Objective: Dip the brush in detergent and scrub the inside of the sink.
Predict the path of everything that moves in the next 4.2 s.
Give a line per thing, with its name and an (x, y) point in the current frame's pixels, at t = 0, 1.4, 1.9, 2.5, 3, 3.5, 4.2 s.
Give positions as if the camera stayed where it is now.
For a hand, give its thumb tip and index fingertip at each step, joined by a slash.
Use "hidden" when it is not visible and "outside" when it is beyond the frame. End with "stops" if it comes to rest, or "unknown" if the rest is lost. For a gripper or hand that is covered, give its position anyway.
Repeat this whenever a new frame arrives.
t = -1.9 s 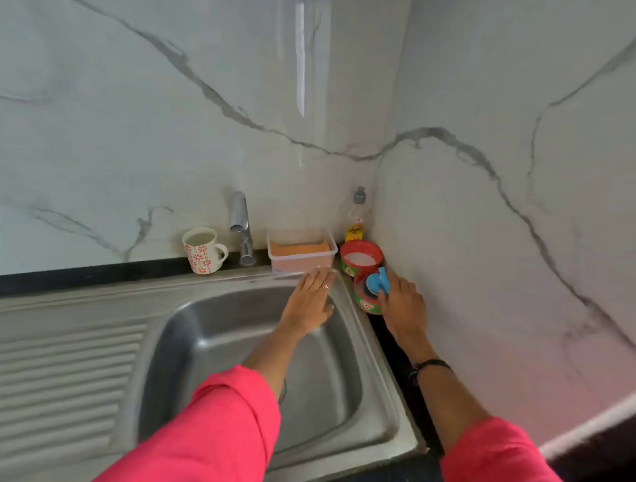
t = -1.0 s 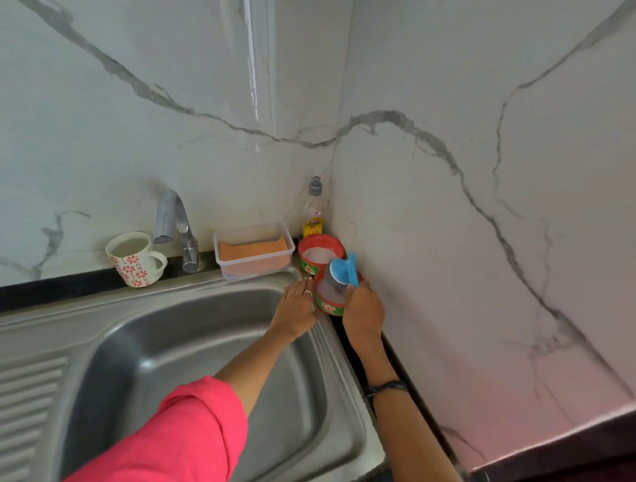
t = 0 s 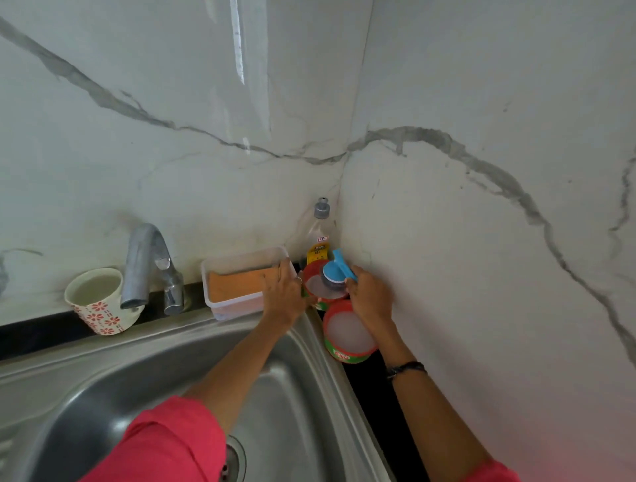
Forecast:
blue scrub brush: (338, 270) (329, 264) (223, 355) (210, 409) (122, 472) (115, 441) (193, 418)
left hand: (320, 292)/(301, 273) (309, 309)/(291, 268) (211, 400)/(184, 350) outside outside outside/(55, 476) outside
right hand: (350, 276)/(351, 266) (341, 273)/(339, 259) (245, 389)/(247, 360) (213, 425)/(227, 412) outside/(149, 455) (128, 459)/(139, 436) (212, 430)/(222, 409)

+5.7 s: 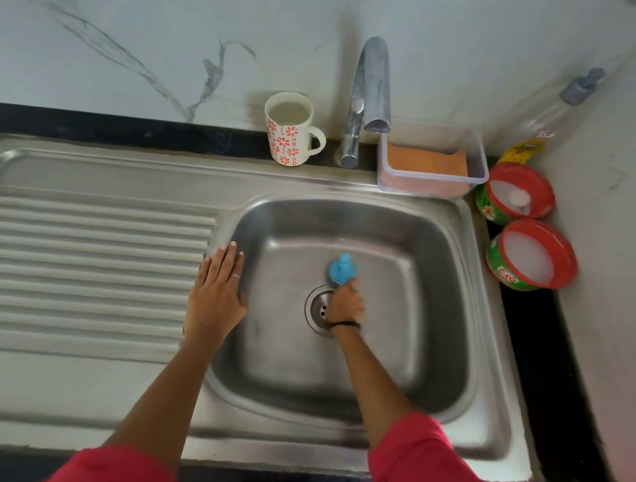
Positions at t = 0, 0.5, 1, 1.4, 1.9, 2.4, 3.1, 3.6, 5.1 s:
blue scrub brush: (344, 270) (383, 257) (390, 256) (281, 252) (281, 263) (263, 358) (288, 304) (291, 314) (268, 365)
left hand: (232, 303)/(233, 258) (230, 306)/(235, 254) (227, 312)/(233, 257) (229, 308)/(235, 255) (229, 310)/(235, 257) (232, 306)/(238, 252) (231, 303)/(236, 252) (234, 300)/(236, 249) (236, 290)/(236, 243)
right hand: (344, 292)/(353, 282) (382, 276)/(392, 269) (388, 276)/(400, 272) (294, 269)/(299, 257) (294, 279)/(301, 266) (286, 360)/(281, 342) (310, 309)/(305, 295) (314, 319)/(308, 304) (288, 364)/(289, 353)

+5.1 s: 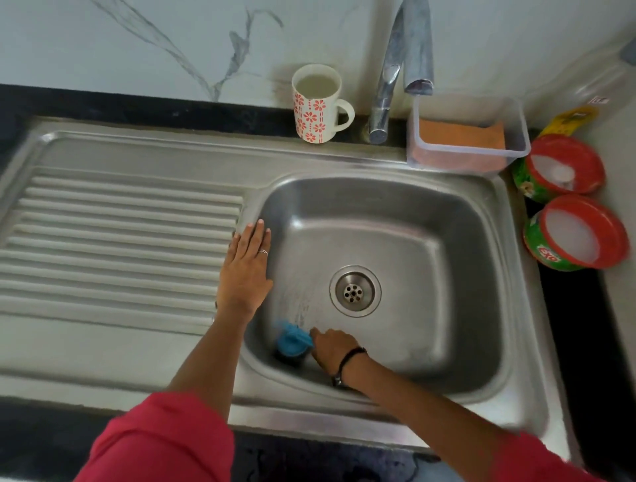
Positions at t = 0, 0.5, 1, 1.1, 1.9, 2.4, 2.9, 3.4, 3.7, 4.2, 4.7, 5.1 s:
blue scrub brush: (295, 342) (289, 334) (353, 317) (315, 309) (420, 331) (386, 341) (406, 339) (390, 272) (394, 302) (406, 267) (429, 258) (431, 291)
left hand: (264, 268)/(264, 221) (265, 266)/(269, 226) (309, 377)/(287, 367) (295, 388)/(287, 372) (297, 391)/(291, 370) (314, 398)/(331, 372) (371, 403)/(374, 378) (357, 397)/(371, 382) (357, 394)/(372, 382) (355, 395)/(370, 384) (407, 396)/(404, 377) (405, 399)/(398, 387)
right hand: (315, 341)/(315, 331) (307, 341)/(311, 330) (363, 329)/(370, 329) (330, 320)/(334, 316) (426, 335)/(436, 337) (403, 341)/(412, 341) (426, 336)/(429, 334) (406, 272)/(406, 270) (413, 305)/(411, 300) (421, 273)/(423, 268) (442, 269)/(445, 260) (439, 291)/(444, 291)

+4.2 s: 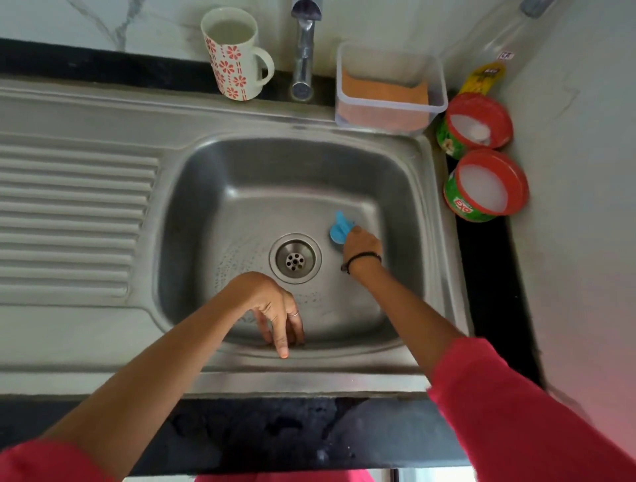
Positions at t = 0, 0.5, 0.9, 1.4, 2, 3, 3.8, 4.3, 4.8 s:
blue scrub brush: (342, 230) (363, 220) (365, 251) (357, 292) (365, 248) (358, 294) (308, 315) (475, 162) (489, 107)
left hand: (285, 353)/(303, 343) (333, 348)/(336, 333) (332, 351)/(330, 342) (329, 352)/(329, 343) (329, 353)/(329, 346) (318, 354)/(316, 344) (274, 353)/(278, 344) (359, 229)/(362, 228) (432, 159)/(435, 137)
right hand: (355, 234)/(358, 230) (374, 229)/(379, 221) (371, 250)/(377, 251) (370, 288)/(375, 290) (376, 253)/(380, 254) (369, 297)/(371, 289) (323, 319)/(329, 311) (466, 181)/(465, 194) (498, 108)/(504, 117)

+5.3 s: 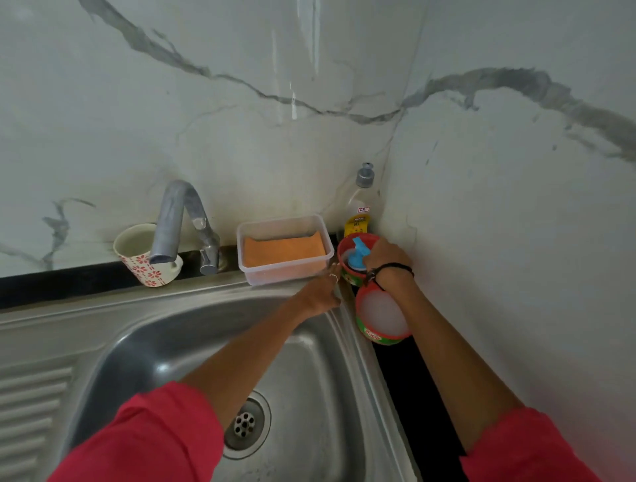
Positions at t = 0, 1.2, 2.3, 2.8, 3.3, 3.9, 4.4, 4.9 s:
blue scrub brush: (358, 255) (146, 384) (145, 362) (149, 377) (133, 444) (145, 382) (122, 450) (104, 480)
left hand: (337, 302)/(338, 262) (90, 428)/(87, 361) (62, 458)/(92, 357) (57, 461)/(90, 358) (59, 459)/(92, 357) (58, 459)/(91, 357) (62, 458)/(90, 358) outside/(41, 441)
right hand: (366, 253)/(378, 244) (155, 397)/(152, 414) (146, 383)/(137, 391) (153, 393)/(143, 403) (163, 445)/(148, 451) (154, 405)/(145, 414) (140, 469)/(132, 477) outside

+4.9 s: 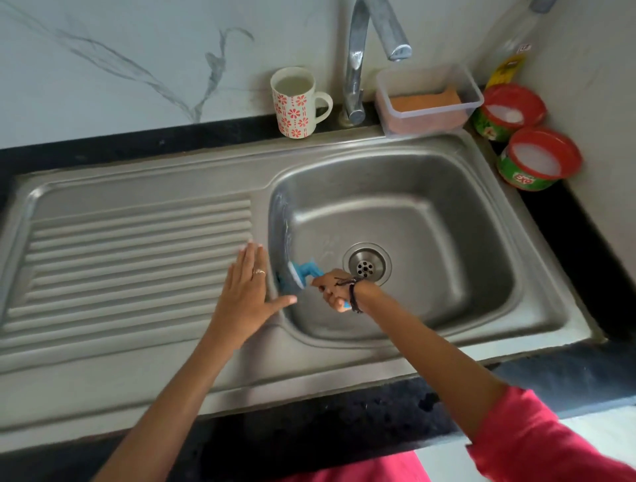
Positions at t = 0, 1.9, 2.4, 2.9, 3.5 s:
blue scrub brush: (303, 274) (312, 312) (331, 318) (349, 314) (413, 313)
left hand: (297, 296)/(258, 241) (307, 354)/(266, 273) (315, 351)/(269, 281) (360, 352)/(292, 297) (373, 346)/(318, 300)
right hand: (313, 286)/(321, 290) (334, 317)/(330, 320) (352, 317)/(358, 321) (373, 305)/(379, 309) (433, 304)/(431, 308)

